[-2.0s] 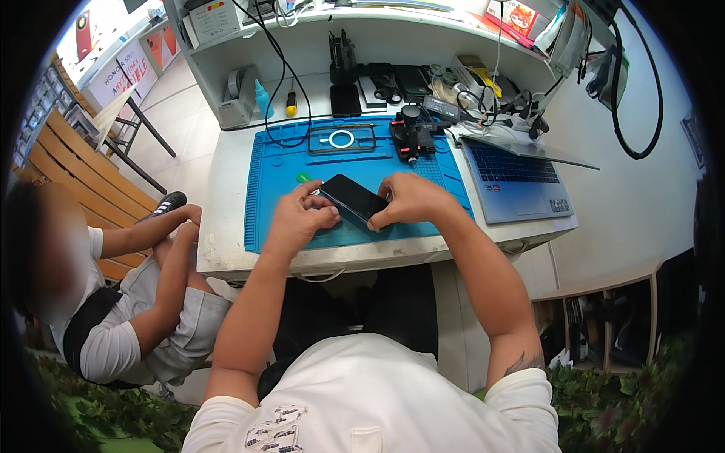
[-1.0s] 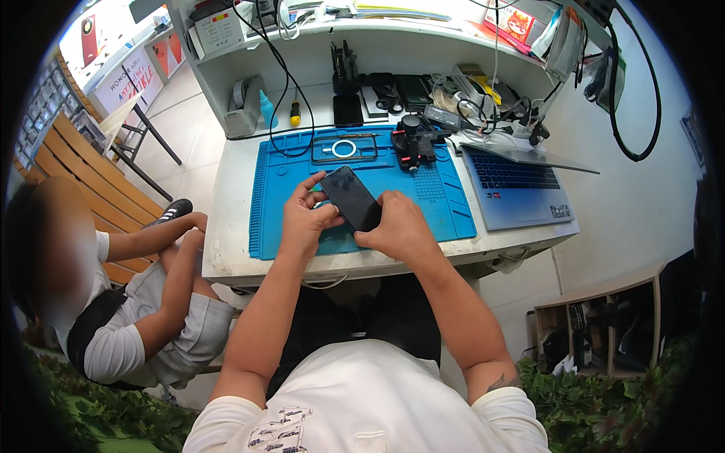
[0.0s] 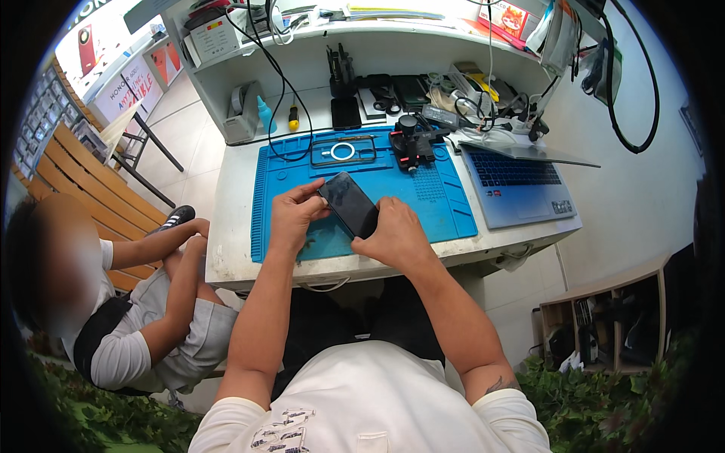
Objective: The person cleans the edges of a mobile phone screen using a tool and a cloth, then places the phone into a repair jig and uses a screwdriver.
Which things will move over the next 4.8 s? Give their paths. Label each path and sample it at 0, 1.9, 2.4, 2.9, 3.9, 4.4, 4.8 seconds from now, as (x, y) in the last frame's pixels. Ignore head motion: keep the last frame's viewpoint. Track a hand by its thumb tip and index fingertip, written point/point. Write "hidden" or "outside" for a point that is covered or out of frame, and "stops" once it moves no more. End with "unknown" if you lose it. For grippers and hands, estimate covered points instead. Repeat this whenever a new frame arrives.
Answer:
black smartphone: (350, 205) (349, 208) (347, 209) (342, 196) (341, 199) (354, 192) (376, 215)
left hand: (324, 198)/(323, 181) (324, 201)/(322, 187) (318, 199)/(321, 188) (325, 187)/(317, 178) (348, 190)/(322, 171) (358, 174)/(332, 174) (320, 200)/(308, 189)
right hand: (359, 241)/(381, 217) (358, 241)/(381, 219) (357, 242)/(379, 218) (353, 230)/(369, 194) (352, 234)/(361, 202) (373, 225)/(379, 185) (401, 237)/(397, 200)

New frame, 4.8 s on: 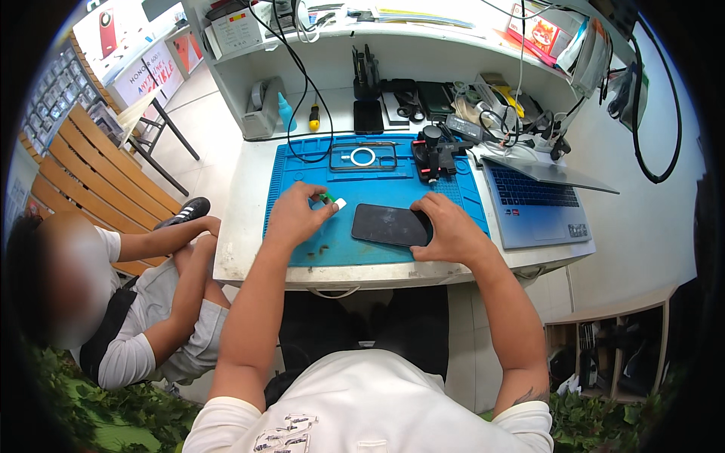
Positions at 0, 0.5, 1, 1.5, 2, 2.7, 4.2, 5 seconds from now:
small light blue pry card: hidden (323, 202) (356, 184) (368, 194) (368, 197) (371, 203) (364, 207) (361, 205)
left hand: (336, 204)/(324, 192) (327, 221)/(315, 195) (368, 192)/(372, 178) (368, 201)/(376, 191) (363, 204)/(373, 195) (357, 207)/(371, 204) (349, 217)/(358, 210) (351, 214)/(360, 209)

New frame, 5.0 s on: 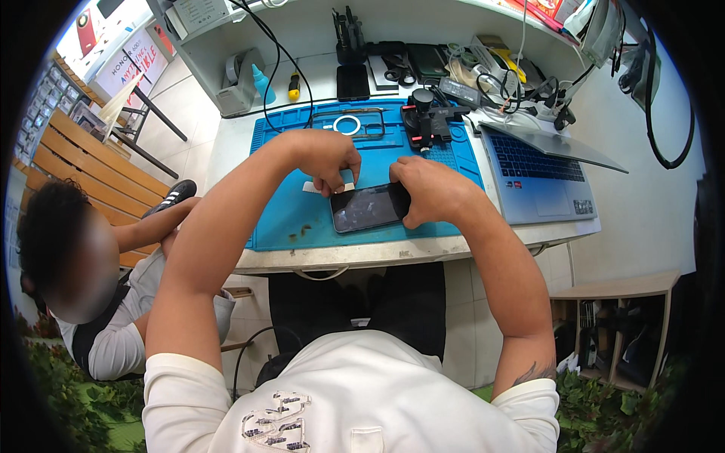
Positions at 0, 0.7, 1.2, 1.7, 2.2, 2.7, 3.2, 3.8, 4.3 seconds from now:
small light blue pry card: (347, 178) (344, 185) (342, 183) (345, 183) (345, 158) (316, 185) (325, 179) (324, 177) (332, 177)
left hand: (335, 188)/(346, 182) (331, 199)/(347, 189) (333, 195)/(350, 185) (338, 194)/(356, 183) (357, 173)/(365, 159) (326, 191)/(321, 192) (334, 186)/(327, 190) (336, 187)/(326, 190) (332, 188)/(325, 184)
right hand: (414, 222)/(399, 185) (413, 224)/(400, 188) (410, 224)/(405, 195) (409, 224)/(404, 196) (410, 224)/(401, 188) (399, 240)/(410, 208) (398, 242)/(409, 218) (400, 242)/(409, 215) (391, 249)/(408, 218)

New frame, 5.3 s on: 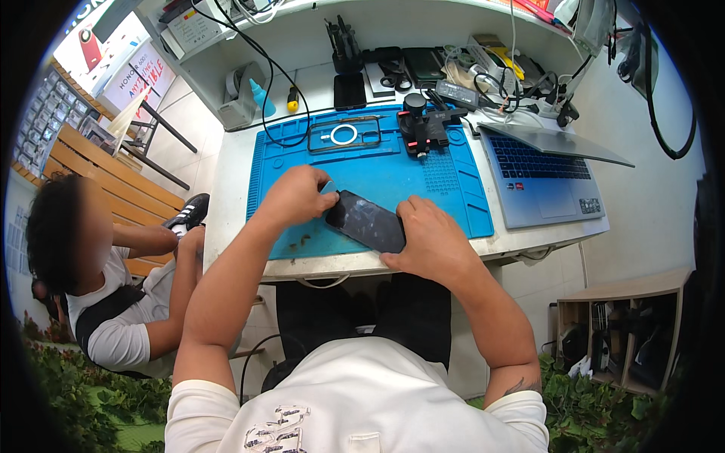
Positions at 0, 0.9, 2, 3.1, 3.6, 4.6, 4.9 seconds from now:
black smartphone: (366, 222) (367, 222) (363, 227) (358, 213) (359, 214) (362, 200) (362, 199)
small light blue pry card: (328, 188) (320, 199) (300, 186) stops
left hand: (337, 200)/(330, 200) (328, 208)/(323, 209) (368, 220)/(317, 190) (378, 209)/(328, 178) (377, 221)/(331, 185) (353, 224)/(373, 164) (352, 228)/(370, 165)
right hand: (392, 256)/(405, 224) (392, 257)/(405, 220) (376, 261)/(390, 218) (376, 232)/(380, 212) (364, 241)/(367, 222) (403, 300)/(419, 270) (403, 274)/(415, 245)

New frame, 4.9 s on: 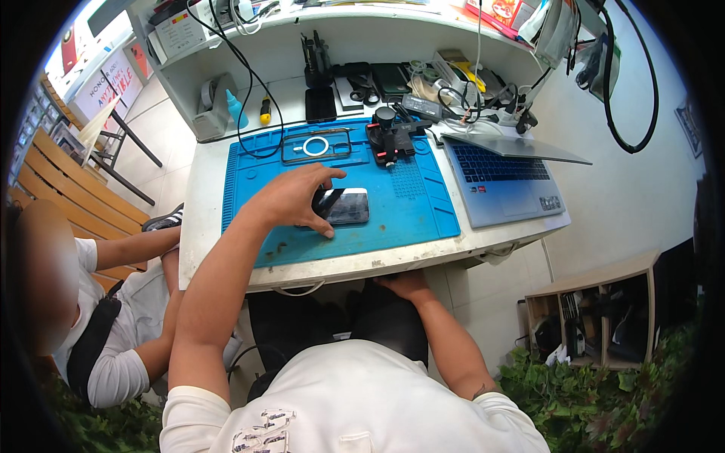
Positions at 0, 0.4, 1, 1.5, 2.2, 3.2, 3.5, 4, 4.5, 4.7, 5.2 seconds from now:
left hand: (325, 236)/(341, 175) (279, 258)/(270, 221) (254, 238)/(250, 222) (265, 228)/(261, 211) (296, 230)/(313, 186) (297, 229)/(316, 181) (297, 230)/(316, 182) stops
right hand: (373, 280)/(382, 252) (410, 311)/(415, 282) (555, 228)/(551, 194) (481, 206)/(469, 164) (360, 226)/(355, 188) (345, 226)/(342, 186) (345, 225)/(341, 187) (345, 223)/(341, 188) (340, 225)/(336, 187) (341, 225)/(336, 188) (346, 229)/(340, 190)

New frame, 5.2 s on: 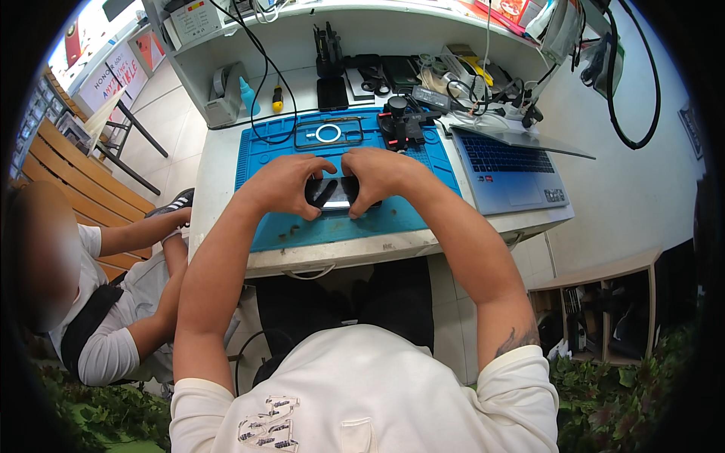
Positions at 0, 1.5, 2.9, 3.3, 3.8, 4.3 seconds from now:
right hand: (357, 214)/(352, 177) (376, 223)/(367, 179) (381, 213)/(374, 179) stops

